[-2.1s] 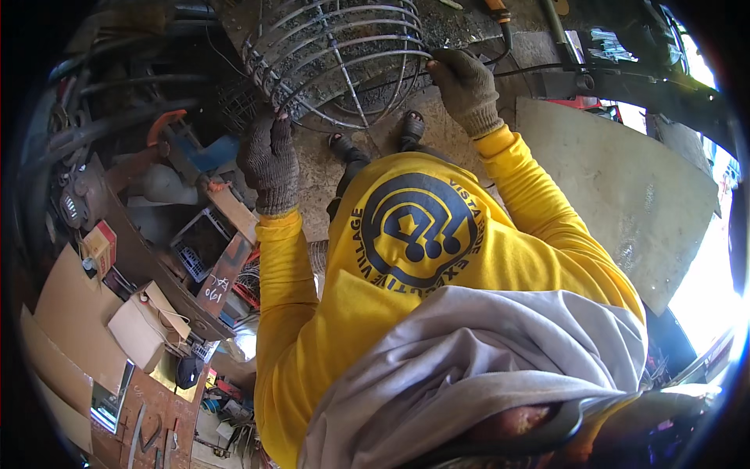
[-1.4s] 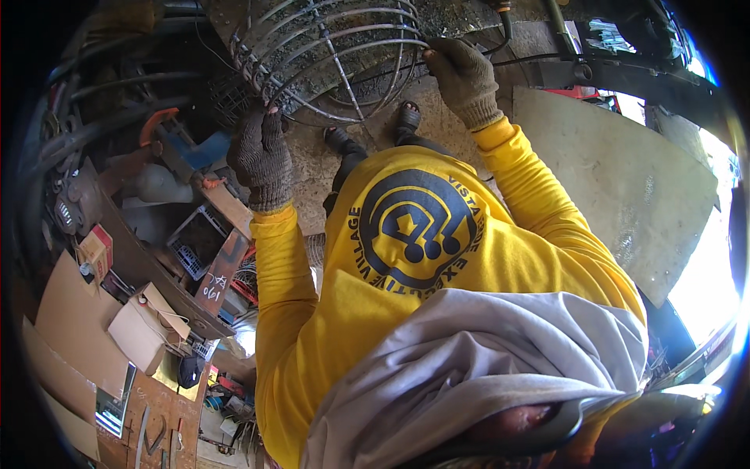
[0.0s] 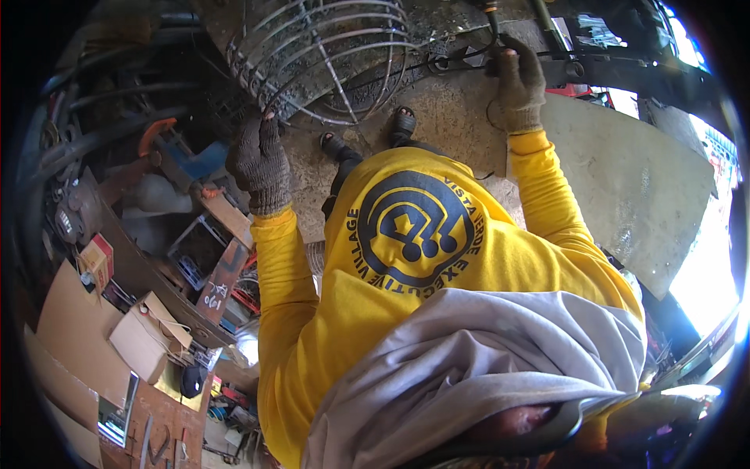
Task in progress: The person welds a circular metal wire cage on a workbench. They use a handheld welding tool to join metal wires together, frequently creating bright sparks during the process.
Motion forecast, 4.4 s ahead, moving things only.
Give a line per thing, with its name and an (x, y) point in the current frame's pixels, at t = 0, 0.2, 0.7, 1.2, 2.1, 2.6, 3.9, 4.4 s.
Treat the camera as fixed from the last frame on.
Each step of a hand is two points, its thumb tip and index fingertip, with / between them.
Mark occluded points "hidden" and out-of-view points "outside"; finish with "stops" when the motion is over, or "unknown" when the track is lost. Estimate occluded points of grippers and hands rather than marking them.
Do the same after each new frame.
round metal wire cage: (321, 54) (313, 52) (319, 52) (326, 58) (333, 52) (335, 59) stops
welding electrode holder with cable: hidden hidden hidden (645, 61) (544, 30) (476, 37) (446, 44) (445, 42)
right hand: (507, 50)/(502, 36) (581, 39)/(580, 32) (602, 36)/(608, 56) (632, 41)/(633, 51) (547, 70)/(542, 17) (508, 93)/(500, 34) (489, 95)/(474, 38) (487, 95)/(476, 37)

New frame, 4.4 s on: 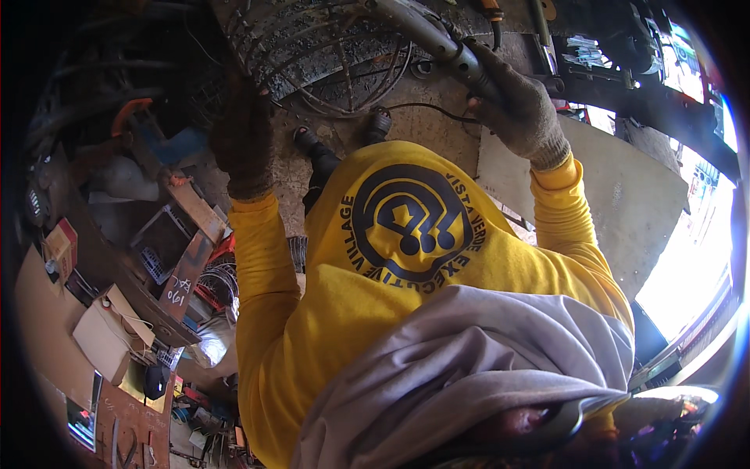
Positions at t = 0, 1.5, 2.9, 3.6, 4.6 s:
welding electrode holder with cable: (443, 45) (469, 40) (455, 51) (451, 48) (457, 49)
right hand: (476, 100)/(475, 43) (483, 94)/(481, 42) (477, 98)/(456, 67) (475, 99)/(475, 42) (477, 93)/(472, 42)

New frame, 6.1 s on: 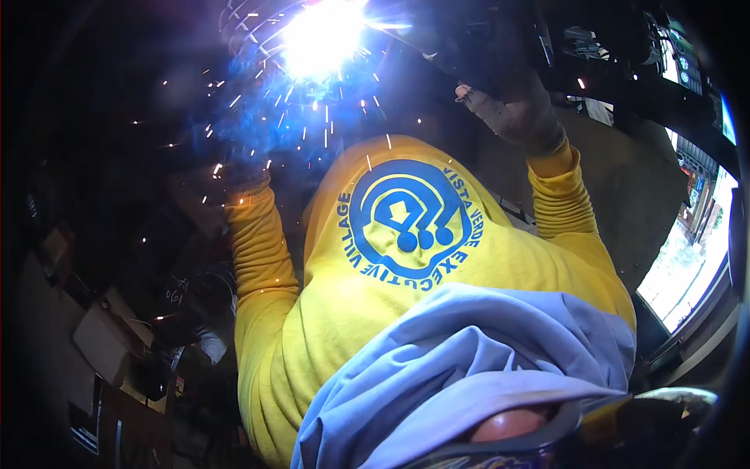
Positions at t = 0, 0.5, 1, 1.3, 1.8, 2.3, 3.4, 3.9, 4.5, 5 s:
round metal wire cage: hidden hidden (325, 36) (324, 36) (323, 38) (327, 36) (264, 33) stops
welding electrode holder with cable: (445, 45) (443, 41) (441, 37) (435, 39) (449, 32) (465, 26) (463, 33) (608, 59) (624, 43) hidden
right hand: (467, 89)/(466, 53) (482, 88)/(479, 42) (465, 94)/(461, 32) (467, 89)/(463, 34) (461, 88)/(462, 44) (468, 80)/(471, 30) (452, 76)/(458, 50) (579, 54)/(590, 44) (607, 29)/(610, 38) (513, 29)/(538, 20)

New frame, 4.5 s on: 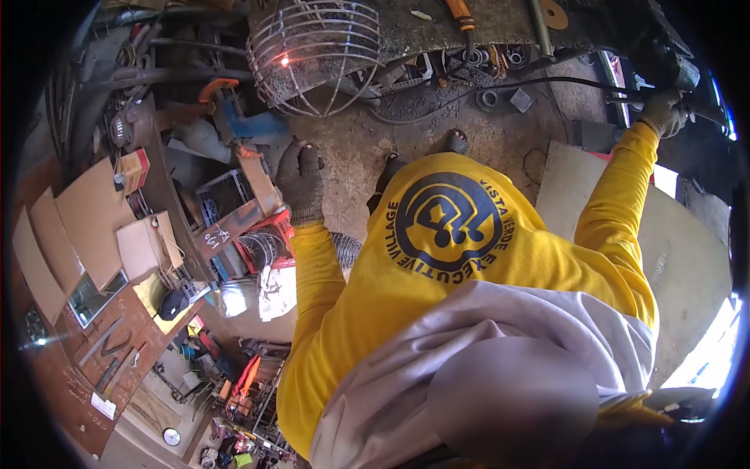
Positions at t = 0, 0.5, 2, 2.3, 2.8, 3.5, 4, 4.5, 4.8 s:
welding electrode holder with cable: (691, 103) hidden hidden hidden hidden hidden (635, 81) (684, 120) (637, 89)
left hand: (310, 149)/(304, 141) (265, 113)/(255, 105) (280, 95)/(271, 87) (284, 99)/(278, 89) (283, 101)/(272, 89) (287, 140)/(284, 129) (370, 168)/(364, 158) (568, 139)/(566, 119) (586, 146)/(593, 110)
right hand: (673, 83)/(679, 98) (551, 68)/(575, 58) (393, 74)/(398, 64) (394, 73)/(400, 67) (398, 78)/(403, 67) (547, 79)/(567, 77) (613, 74)/(618, 87) (648, 110)/(648, 101) (593, 125)/(588, 102)

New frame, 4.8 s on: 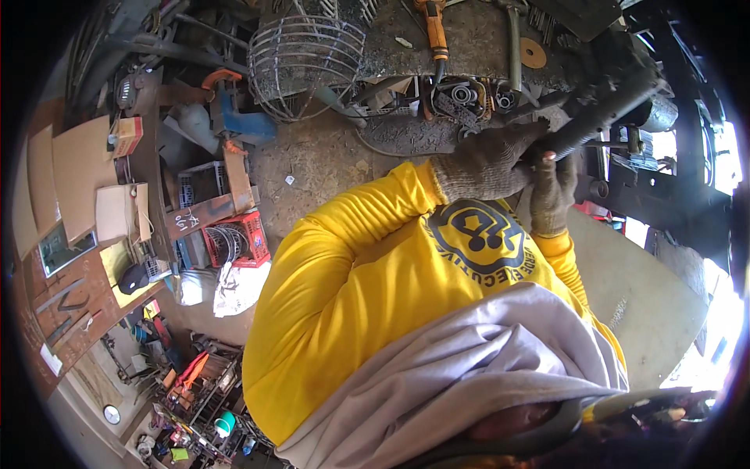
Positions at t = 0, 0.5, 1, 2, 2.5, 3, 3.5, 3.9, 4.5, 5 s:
welding electrode holder with cable: (598, 115) (527, 103) (516, 122) (561, 164) (548, 191) (559, 199) (559, 206) (559, 208) (551, 208) (552, 207)
left hand: (539, 170)/(549, 135) (505, 193)/(519, 155) (489, 203)/(496, 191) (438, 164)/(448, 135) (524, 79)/(529, 66) (606, 13)/(609, 8) (596, 18)/(589, 13) (587, 10)/(582, 9) (590, 19)/(586, 14) (590, 16)/(584, 11)
right hand: (550, 150)/(549, 131) (527, 141)/(550, 95) (473, 155)/(518, 100) (525, 179)/(577, 160) (529, 202)/(566, 190) (542, 207)/(567, 207) (544, 210)/(565, 212) (545, 209)/(561, 216) (538, 209)/(550, 215) (536, 212)/(555, 220)

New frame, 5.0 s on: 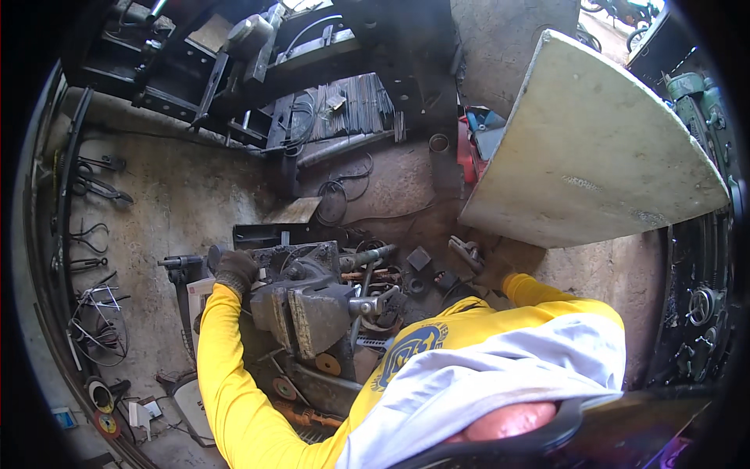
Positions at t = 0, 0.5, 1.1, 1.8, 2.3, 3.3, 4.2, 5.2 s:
welding electrode holder with cable: (468, 253) (469, 256) (467, 250) (466, 249) (465, 247) (426, 374) (431, 427) (436, 426)
thin gray welding rod: hidden hidden hidden hidden (235, 402) (403, 449) (412, 462) (419, 468)
left hand: (252, 263)/(249, 261) (253, 264)/(248, 263) (255, 270)/(258, 261) (239, 270)/(238, 263) (156, 463)/(153, 459) (421, 461)/(415, 453) outside outside
right hand: (473, 280)/(481, 244) (478, 282)/(486, 245) (475, 278)/(484, 242) (476, 278)/(484, 237) (475, 276)/(481, 232) (460, 392)/(417, 365) (472, 437)/(428, 423) (477, 432)/(428, 422)

